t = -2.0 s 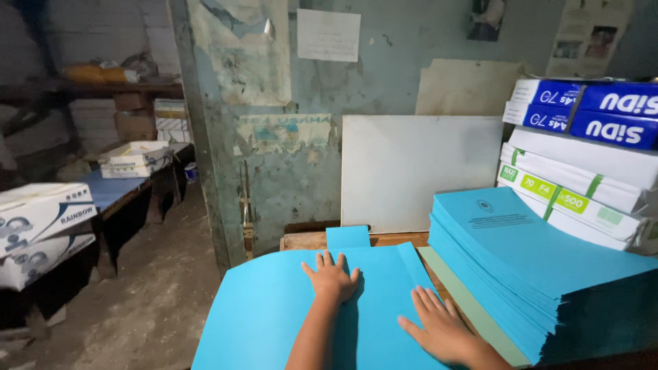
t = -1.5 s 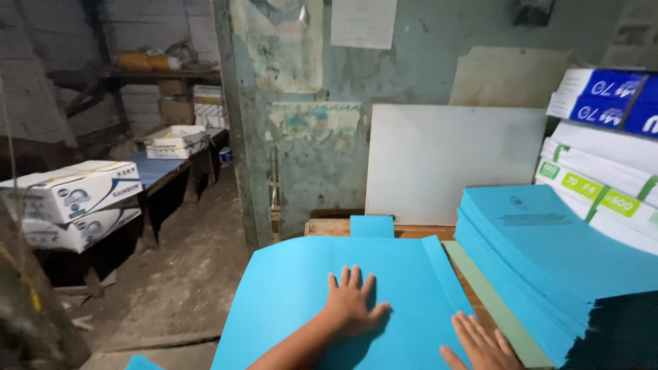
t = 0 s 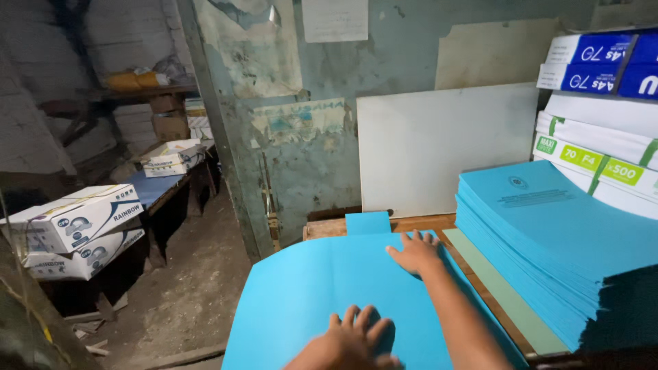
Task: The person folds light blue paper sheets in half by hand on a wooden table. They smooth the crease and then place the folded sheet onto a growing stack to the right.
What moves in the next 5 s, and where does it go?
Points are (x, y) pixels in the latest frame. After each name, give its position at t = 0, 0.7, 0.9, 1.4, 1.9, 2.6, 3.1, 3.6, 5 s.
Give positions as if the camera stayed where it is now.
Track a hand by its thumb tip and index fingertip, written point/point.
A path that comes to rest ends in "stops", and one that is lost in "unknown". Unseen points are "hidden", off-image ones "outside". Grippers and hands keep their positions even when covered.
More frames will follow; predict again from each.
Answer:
light blue paper folder: (350, 303) (347, 300) (351, 294) (353, 298) (349, 290) (344, 307) (335, 310) (335, 313) (330, 329)
left hand: (399, 361)/(386, 325) (376, 249)/(362, 235) (374, 250)/(360, 237) (363, 244)/(358, 233) (361, 243)/(355, 231) (387, 257)/(356, 238) outside/(404, 319) outside/(394, 330) (229, 345)/(230, 334)
right hand: (386, 247)/(403, 233) (385, 245)/(388, 238) (378, 246)/(384, 240) (366, 240)/(364, 230) (366, 242)/(387, 228) (426, 320)/(438, 284) (420, 329)/(437, 283) outside/(393, 303) (471, 310)/(464, 293)

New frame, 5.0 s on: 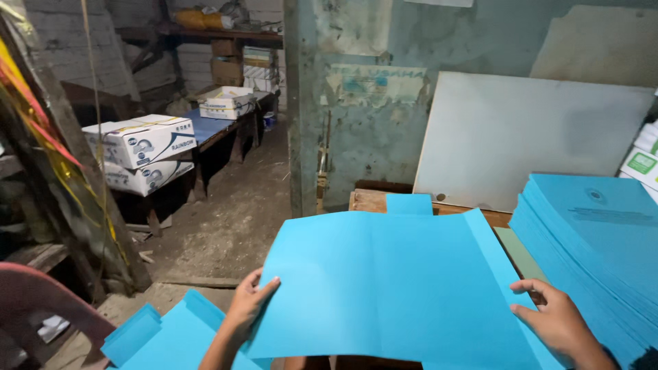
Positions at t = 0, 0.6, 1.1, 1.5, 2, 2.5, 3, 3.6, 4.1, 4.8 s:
light blue paper folder: (380, 288) (181, 333) outside outside (200, 314) stops
light blue paper folder: (607, 231) (607, 231) (607, 231) (607, 231) (607, 231) (607, 231) (644, 242) (442, 234) (422, 245) (424, 251)
left hand: (277, 279)/(276, 270) outside outside outside (223, 281)/(197, 257) (537, 249)/(527, 233) (632, 269)/(579, 236) (408, 249)/(414, 228) (402, 274)/(383, 260) (394, 263)/(399, 234)
right hand: (514, 308)/(510, 290) (331, 263)/(324, 247) (243, 321)/(240, 314) (238, 322)/(234, 307) (292, 242)/(293, 221) (640, 279)/outside (645, 303)/outside (510, 259)/(533, 258) (469, 280)/(490, 280) (457, 290)/(456, 283)

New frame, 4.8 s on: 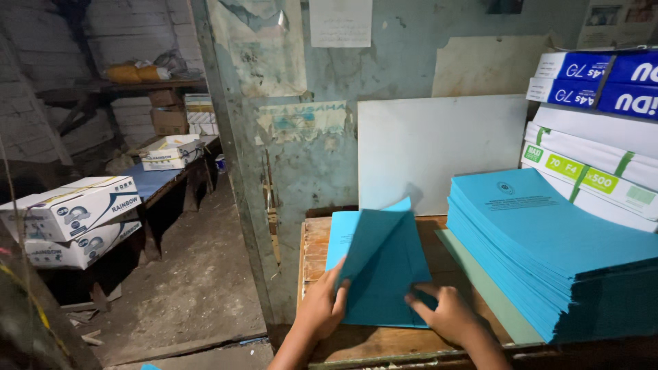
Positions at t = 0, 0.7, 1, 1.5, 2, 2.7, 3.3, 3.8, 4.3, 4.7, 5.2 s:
light blue paper folder: (378, 265) (329, 262) (332, 272) (331, 273) (332, 274) (333, 276) (334, 292) (330, 310) (328, 312) (326, 313) (330, 317)
left hand: (346, 283)/(346, 255) (323, 297)/(344, 276) (347, 296)/(345, 287) (365, 319)/(346, 287) (363, 323)/(348, 279) (366, 329)/(351, 277) (427, 320)/(404, 286) (428, 345)/(412, 303) (440, 362)/(411, 302) outside/(409, 301) (424, 336)/(411, 300)
right hand: (408, 296)/(408, 290) (406, 305)/(404, 294) (418, 301)/(402, 304) (398, 326)/(396, 328) (348, 345)/(354, 303) (394, 319)/(414, 297) (408, 330)/(428, 299) (402, 305)/(419, 283) (380, 260)/(407, 243) (374, 250)/(406, 237) (397, 281)/(413, 262)

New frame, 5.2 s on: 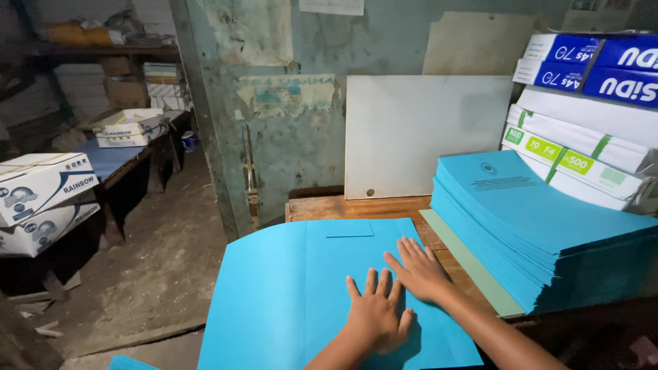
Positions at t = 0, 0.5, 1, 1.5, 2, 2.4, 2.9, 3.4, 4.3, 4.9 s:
left hand: (414, 310)/(399, 276) (413, 309)/(398, 279) (416, 312)/(398, 279) (402, 308)/(392, 300) (350, 261)/(333, 244) (355, 257)/(341, 234) (355, 242)/(340, 226) (344, 233)/(341, 224) (347, 237)/(338, 224) (360, 240)/(338, 221)
right hand: (385, 259)/(399, 239) (411, 318)/(417, 286) (365, 256)/(363, 241) (359, 248)/(361, 233) (362, 246)/(370, 237) (365, 247)/(374, 234) (362, 247)/(369, 232) (344, 229)/(341, 221) (351, 234)/(353, 223) (384, 279)/(396, 254)

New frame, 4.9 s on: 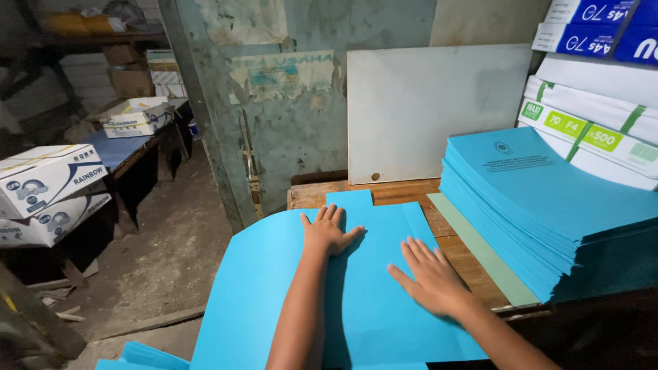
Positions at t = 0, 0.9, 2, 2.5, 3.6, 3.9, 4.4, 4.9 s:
light blue paper folder: (329, 288) (327, 282) (324, 285) (324, 284) (324, 288) (327, 275) (325, 248) (322, 249)
left hand: (364, 228)/(341, 208) (363, 227)/(343, 211) (362, 226)/(342, 207) (357, 228)/(343, 210) (361, 227)/(342, 208) (373, 252)/(353, 227) (383, 286)/(376, 259) (378, 287)/(373, 262)
right hand: (389, 268)/(402, 241) (374, 220)/(395, 208) (408, 289)/(417, 254) (348, 215)/(371, 207) (387, 291)/(395, 254) (384, 271)/(394, 239) (378, 266)/(386, 245) (395, 271)/(404, 241)

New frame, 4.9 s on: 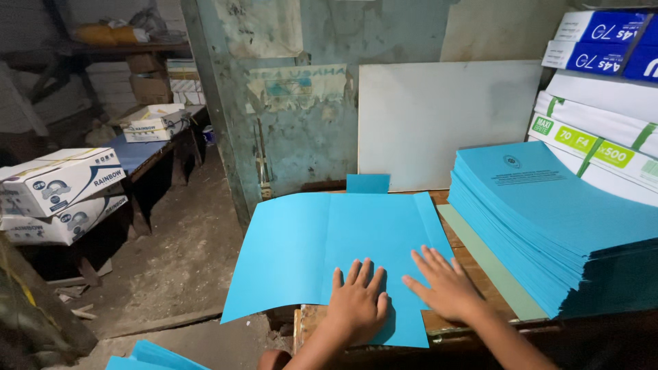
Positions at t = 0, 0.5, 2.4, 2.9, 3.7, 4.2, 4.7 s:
light blue paper folder: (332, 254) (332, 251) (244, 317) outside outside outside hidden
left hand: (386, 293)/(381, 269) (393, 315)/(387, 280) outside/(127, 369) unknown
right hand: (403, 278)/(413, 250) (414, 267)/(423, 239) (383, 256)/(380, 243) (209, 304)/(198, 297) (215, 369)/(204, 359) (202, 339)/(205, 310) (371, 241)/(377, 217)

